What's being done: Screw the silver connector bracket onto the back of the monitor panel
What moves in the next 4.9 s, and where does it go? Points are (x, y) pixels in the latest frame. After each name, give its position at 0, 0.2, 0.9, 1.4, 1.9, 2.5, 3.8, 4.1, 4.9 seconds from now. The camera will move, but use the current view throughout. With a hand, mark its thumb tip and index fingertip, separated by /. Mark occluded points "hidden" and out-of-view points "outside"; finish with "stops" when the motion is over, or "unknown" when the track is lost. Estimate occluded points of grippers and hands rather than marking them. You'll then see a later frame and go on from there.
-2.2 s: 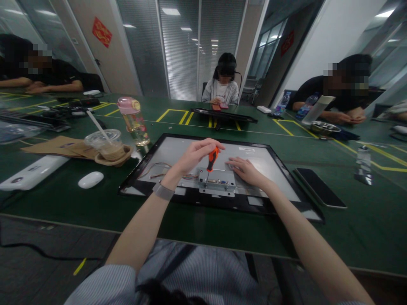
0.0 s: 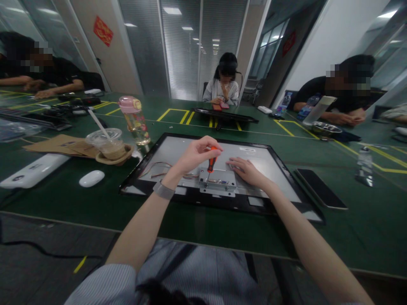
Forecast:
left hand: (222, 152)/(221, 152) (220, 147)/(224, 150) (223, 153)/(220, 151) (220, 148)/(223, 147) (215, 146)/(223, 147) (215, 144)/(223, 146) (221, 148)/(223, 147) (216, 145)/(223, 147) (221, 151)/(225, 149)

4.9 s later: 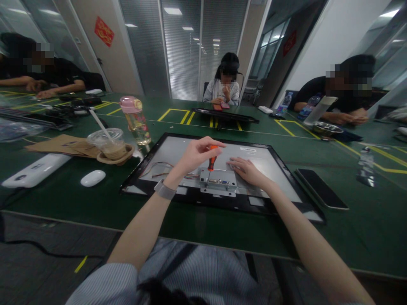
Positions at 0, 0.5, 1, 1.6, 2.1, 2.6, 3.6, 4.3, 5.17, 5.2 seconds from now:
left hand: (222, 151)/(225, 149) (220, 150)/(225, 149) (224, 158)/(226, 144) (225, 162)/(227, 154) (226, 154)/(215, 149) (224, 149)/(215, 156) (221, 148)/(223, 150) (220, 145)/(221, 145) (224, 150)/(221, 150) (224, 150)/(221, 150)

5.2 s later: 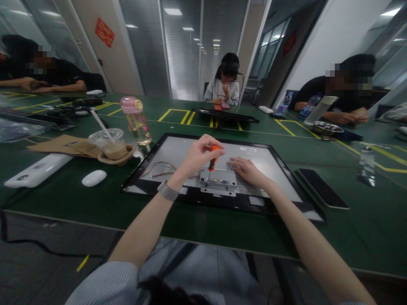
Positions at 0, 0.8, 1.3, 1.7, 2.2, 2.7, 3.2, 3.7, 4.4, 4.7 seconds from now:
left hand: (224, 150)/(222, 150) (222, 148)/(225, 150) (219, 143)/(225, 145) (224, 151)/(227, 150) (224, 150)/(227, 148) (224, 151)/(226, 150) (224, 151)/(225, 150) (220, 148)/(226, 147) (223, 149)/(225, 148) (214, 144)/(224, 148)

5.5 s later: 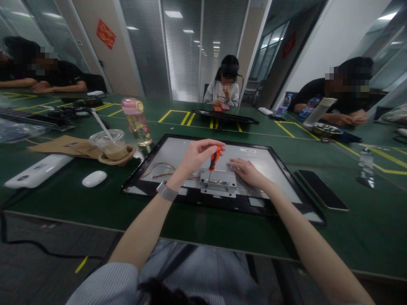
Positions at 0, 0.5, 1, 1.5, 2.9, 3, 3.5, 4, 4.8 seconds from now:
left hand: (219, 147)/(225, 148) (215, 145)/(225, 148) (226, 155)/(222, 152) (220, 148)/(224, 151) (218, 144)/(225, 148) (221, 147)/(223, 151) (219, 145)/(222, 150) (218, 145)/(223, 150) (215, 145)/(223, 147)

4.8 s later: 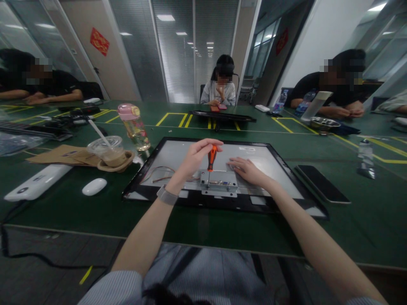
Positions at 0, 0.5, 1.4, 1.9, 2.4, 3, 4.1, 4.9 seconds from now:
left hand: (214, 146)/(222, 147) (221, 153)/(222, 151) (212, 148)/(222, 150) (221, 153)/(224, 150) (221, 153)/(222, 150) (224, 156)/(224, 151) (222, 150)/(224, 147) (221, 149)/(223, 151)

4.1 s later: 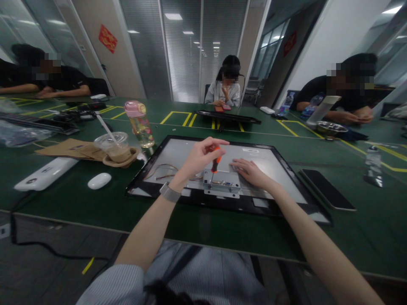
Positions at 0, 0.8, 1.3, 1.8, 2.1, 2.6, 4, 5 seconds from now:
left hand: (227, 150)/(228, 147) (225, 150)/(227, 151) (226, 150)/(225, 152) (224, 147)/(223, 151) (224, 148)/(225, 148) (225, 149)/(225, 149) (219, 144)/(228, 149) (227, 152)/(229, 154)

